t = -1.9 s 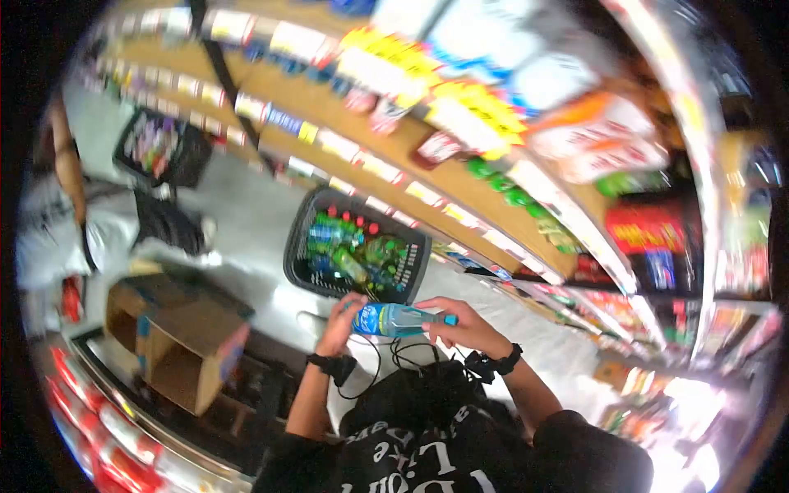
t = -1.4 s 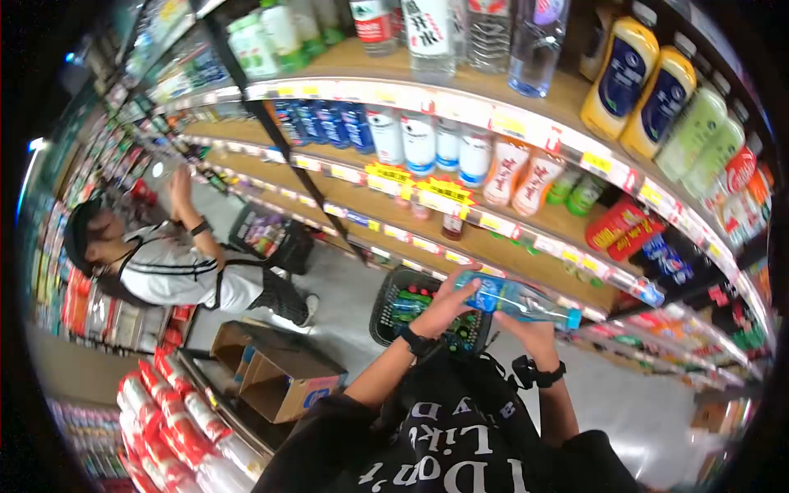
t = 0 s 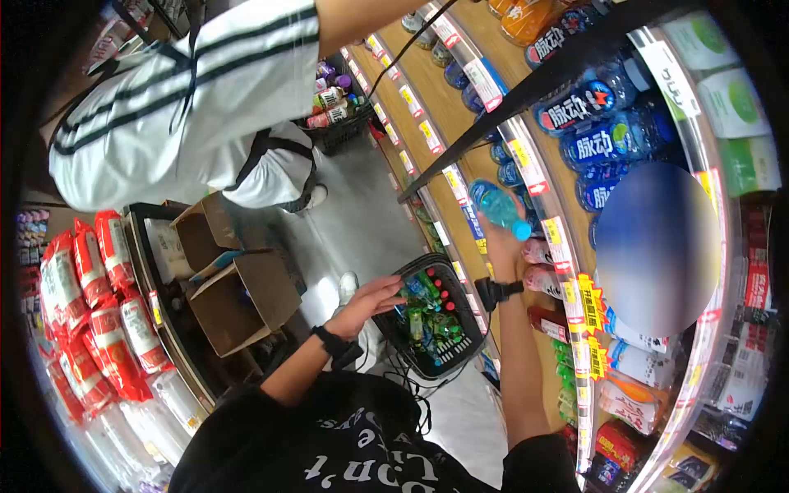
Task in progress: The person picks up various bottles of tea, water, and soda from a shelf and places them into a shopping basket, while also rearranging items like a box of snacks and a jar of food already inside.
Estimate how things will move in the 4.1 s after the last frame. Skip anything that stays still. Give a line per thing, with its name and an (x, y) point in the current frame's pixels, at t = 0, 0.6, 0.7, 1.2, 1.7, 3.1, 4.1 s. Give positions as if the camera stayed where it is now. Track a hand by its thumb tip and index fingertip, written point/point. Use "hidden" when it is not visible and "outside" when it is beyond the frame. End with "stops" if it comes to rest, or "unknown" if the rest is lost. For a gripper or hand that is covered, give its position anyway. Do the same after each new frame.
blue drink bottle with cyan cap: (498, 207) (494, 151) (485, 157) stops
blue drink bottle with cyan cap: (421, 290) (421, 290) (421, 290) (419, 291) (421, 297) (492, 180) hidden
left hand: (390, 288)/(398, 279) (353, 289)/(360, 288) (367, 294)/(372, 294) (399, 331)/(398, 329) (399, 315)/(394, 317) (412, 309)/(409, 295) (394, 333)/(380, 338)
right hand: (481, 215)/(506, 195) (478, 163)/(498, 163) (471, 188)/(488, 186) (424, 310)/(433, 298) (423, 313)/(429, 316) (493, 185)/(502, 185) (390, 308)/(400, 295)

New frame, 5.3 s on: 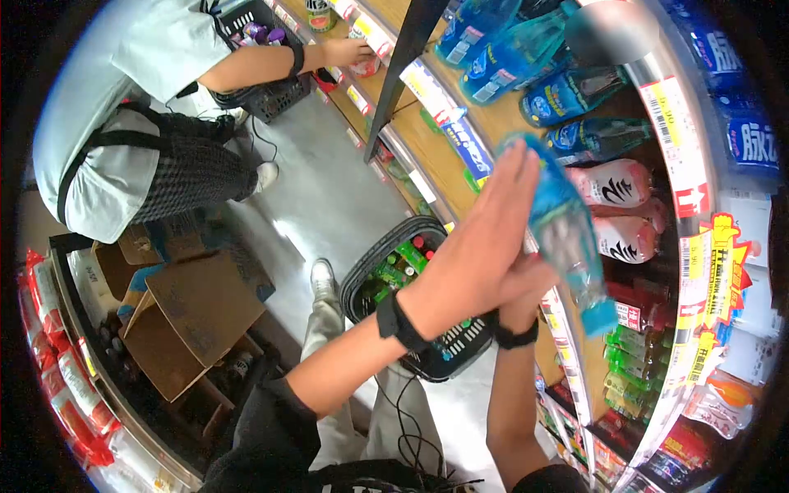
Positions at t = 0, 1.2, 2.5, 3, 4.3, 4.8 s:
blue drink bottle with cyan cap: (561, 228) hidden (547, 111) stops
blue drink bottle with cyan cap: (430, 330) (430, 330) (484, 321) (580, 205) (554, 136) (554, 136)
left hand: (546, 269)/(540, 168) (401, 343)/(391, 327) (394, 315)/(401, 268) (555, 262)/(536, 178) (312, 362)/(312, 368) (313, 350)/(301, 330)
right hand: (499, 216)/(529, 196) (446, 323)/(453, 307) (495, 367)/(519, 366) (611, 222)/(627, 224) (415, 343)/(425, 327) (386, 311)/(396, 293)

